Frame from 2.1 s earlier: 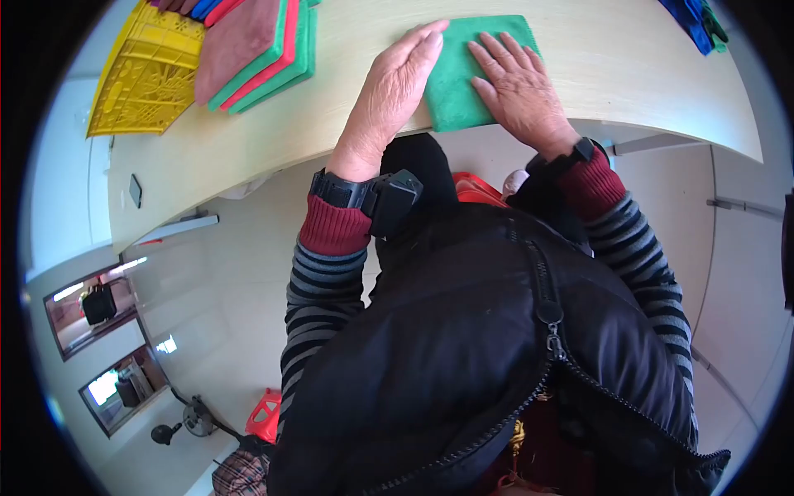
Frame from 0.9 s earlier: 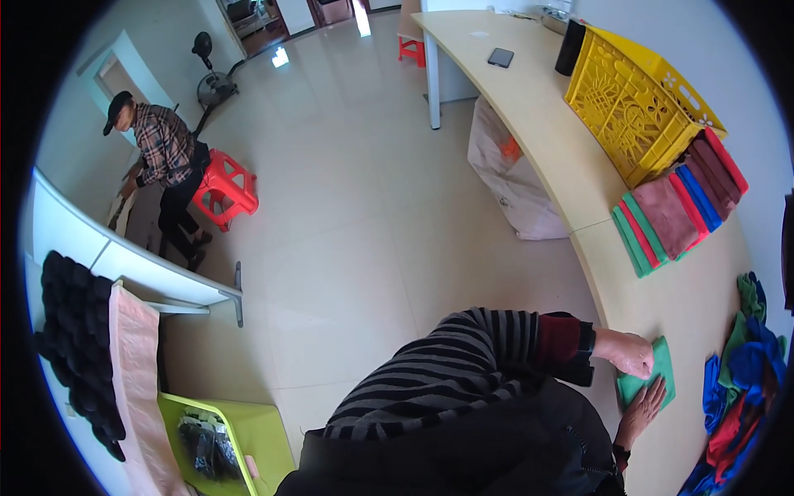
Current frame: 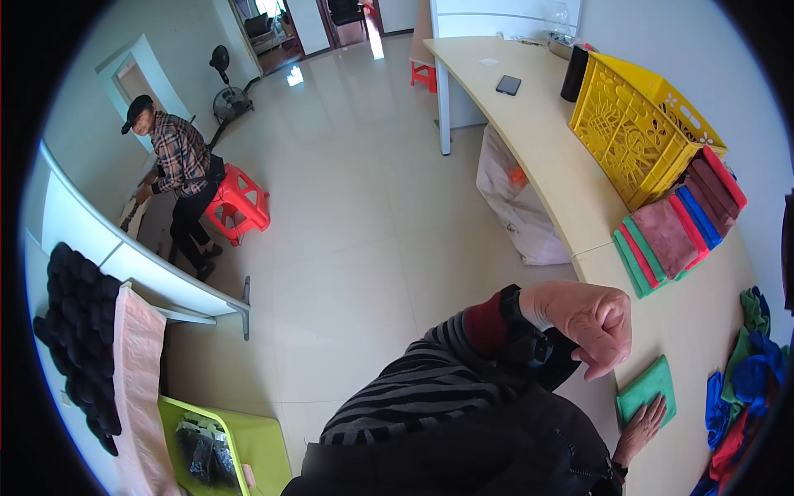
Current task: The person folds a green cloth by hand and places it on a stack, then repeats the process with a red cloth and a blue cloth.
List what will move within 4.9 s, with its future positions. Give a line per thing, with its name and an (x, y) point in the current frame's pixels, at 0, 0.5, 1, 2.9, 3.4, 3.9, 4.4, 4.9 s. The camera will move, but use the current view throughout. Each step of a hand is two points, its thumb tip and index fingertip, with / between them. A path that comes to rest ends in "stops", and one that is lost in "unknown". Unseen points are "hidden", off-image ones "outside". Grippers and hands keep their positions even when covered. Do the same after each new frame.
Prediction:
left hand: (608, 376)/(581, 381) (633, 365)/(601, 375) (642, 361)/(614, 374) (647, 359)/(626, 376) (646, 359)/(626, 376) unknown

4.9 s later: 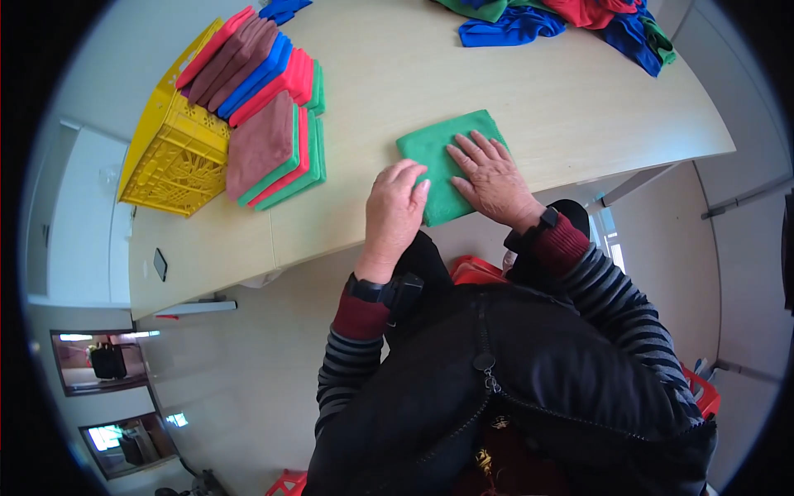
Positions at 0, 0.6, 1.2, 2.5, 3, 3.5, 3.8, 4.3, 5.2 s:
green cloth: (452, 165) (452, 165) (452, 165) (452, 165) (451, 168) (446, 165) (446, 165) (446, 165) (375, 241)
left hand: (426, 183)/(419, 172) (440, 180)/(425, 148) (438, 176)/(421, 146) (433, 178)/(420, 149) (412, 165)/(397, 143) (425, 164)/(410, 141) (448, 159)/(438, 131) (421, 155)/(403, 130) (343, 253)/(341, 232)
right hand: (455, 179)/(452, 146) (457, 153)/(464, 123) (493, 155)/(500, 127) (490, 167)/(498, 136) (499, 159)/(507, 138) (450, 164)/(462, 129) (443, 174)/(460, 136) (445, 171)/(458, 134) (441, 192)/(442, 159)

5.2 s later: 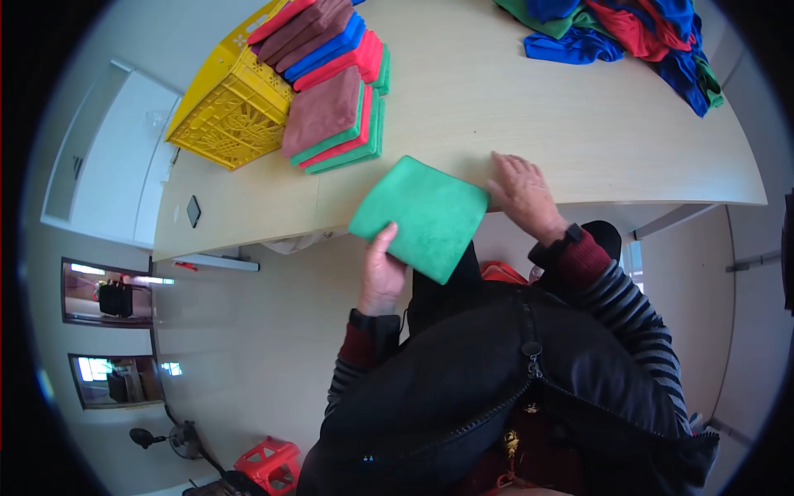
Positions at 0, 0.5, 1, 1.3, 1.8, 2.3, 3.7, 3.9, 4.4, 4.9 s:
green cloth: (422, 217) (291, 86) (300, 106) (305, 108) stops
red cloth: (660, 26) (660, 26) (660, 26) (660, 26) (660, 26) (660, 26) (660, 26) (652, 6) (657, 28) (645, 88)
left hand: (389, 223)/(389, 204) (258, 101)/(268, 91) (279, 116)/(290, 108) (266, 132)/(286, 132) (408, 177)/(409, 179) (466, 195)/(468, 191) (470, 198)/(468, 189) (465, 204)/(464, 192) (468, 202)/(465, 190) (470, 196)/(468, 185)
right hand: (491, 186)/(497, 156) (517, 180)/(518, 155) (513, 181)/(516, 157) (514, 183)/(515, 158) (645, 118)/(640, 113) (682, 46)/(693, 44) (668, 37)/(675, 28) (655, 25)/(665, 13) (674, 58)/(669, 51) (668, 105)/(667, 104)

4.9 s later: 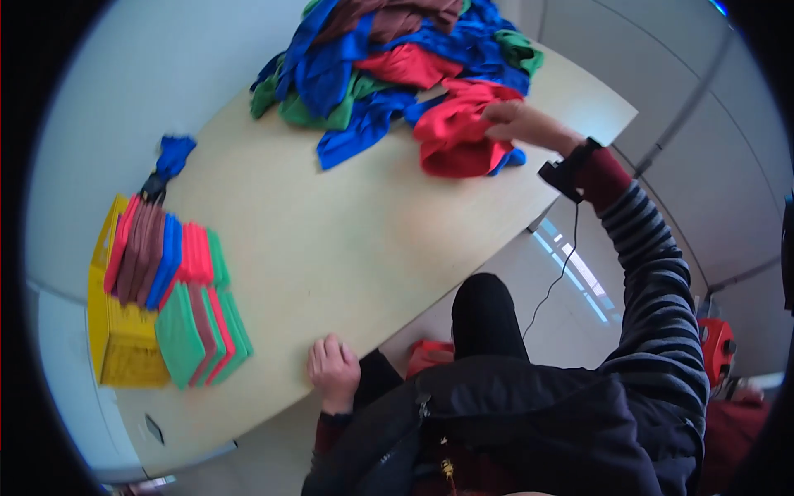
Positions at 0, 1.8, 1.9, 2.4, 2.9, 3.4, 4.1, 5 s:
red cloth: (464, 129) (365, 313) (363, 309) (363, 306) (364, 302) (354, 304) (328, 238) (402, 215)
blue cloth: (511, 157) (511, 157) (511, 157) (472, 167) (534, 151) (517, 189) stops
left hand: (345, 343)/(338, 334) (263, 289)/(274, 277) (265, 295)/(274, 282) (269, 315)/(268, 308) (264, 302)/(265, 293) (263, 314)/(246, 309) (192, 286)/(195, 288) (292, 278)/(287, 287)
right hand: (496, 133)/(496, 130) (491, 83)/(473, 92) (480, 82)/(463, 91) (415, 186)/(410, 173) (473, 153)/(469, 132) (375, 218)/(363, 207) (461, 28)/(454, 26) (573, 125)/(563, 124)

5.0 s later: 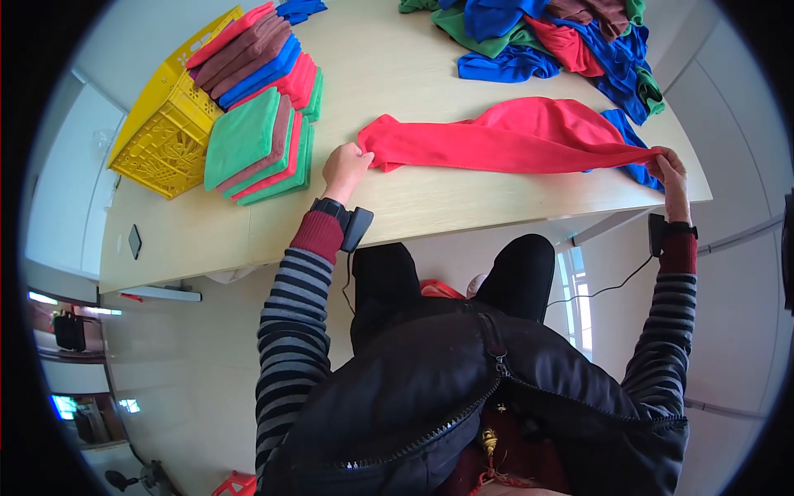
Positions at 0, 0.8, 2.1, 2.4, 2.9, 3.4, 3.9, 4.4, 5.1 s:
red cloth: (509, 140) (490, 99) (453, 181) (452, 180) (433, 178) (433, 162) (445, 153) (410, 129) (418, 99)
left hand: (367, 154)/(357, 161) (284, 100)/(294, 103) (421, 140)/(425, 138) (420, 141)/(425, 140) (412, 132)/(419, 128) (452, 225)/(435, 223) (364, 238)/(361, 236) (233, 144)/(208, 140) (210, 80)/(209, 72)
right hand: (659, 152)/(652, 147) (660, 147)/(653, 143) (434, 145)/(432, 135) (435, 147)/(433, 138) (423, 138)/(409, 118) (451, 96)/(442, 100) (524, 34)/(511, 29) (615, 5)/outside (585, 15)/(574, 14)

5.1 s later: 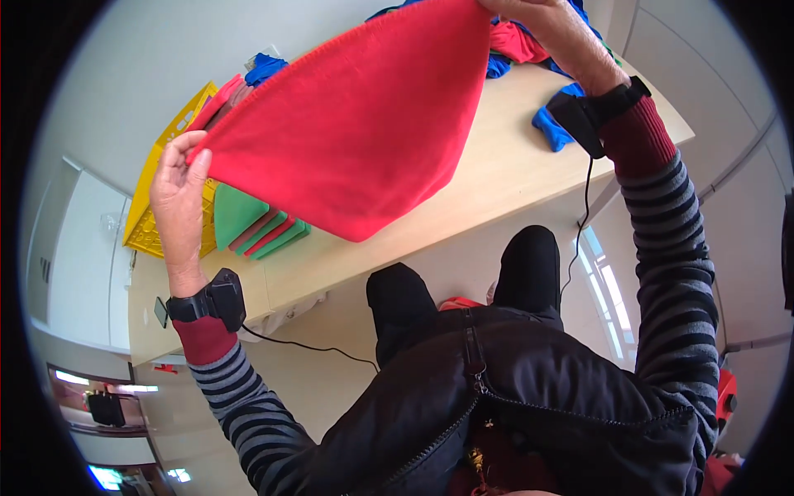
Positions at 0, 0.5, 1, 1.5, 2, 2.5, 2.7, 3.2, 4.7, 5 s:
red cloth: (360, 124) (388, 134) (347, 134) (410, 160) (426, 176) (423, 176) (423, 172) (424, 171) (384, 82) (410, 156)
left hand: (203, 147)/(201, 141) (225, 131)/(225, 126) (185, 114)/(183, 117) (390, 49)/(376, 30) (386, 244)/(378, 236) (353, 220)/(350, 218) (358, 204)/(355, 202) (381, 246)/(376, 235) (253, 108)/(252, 105) (338, 225)/(337, 220)
right hand: (472, 4)/(464, 8) (477, 24)/(469, 26) (434, 67)/(426, 75) (488, 161)/(484, 165) (519, 174)/(517, 167) (526, 173)/(516, 170) (527, 172)/(518, 170) (524, 172)/(516, 163) (497, 11)/(485, 8) (514, 153)/(508, 149)

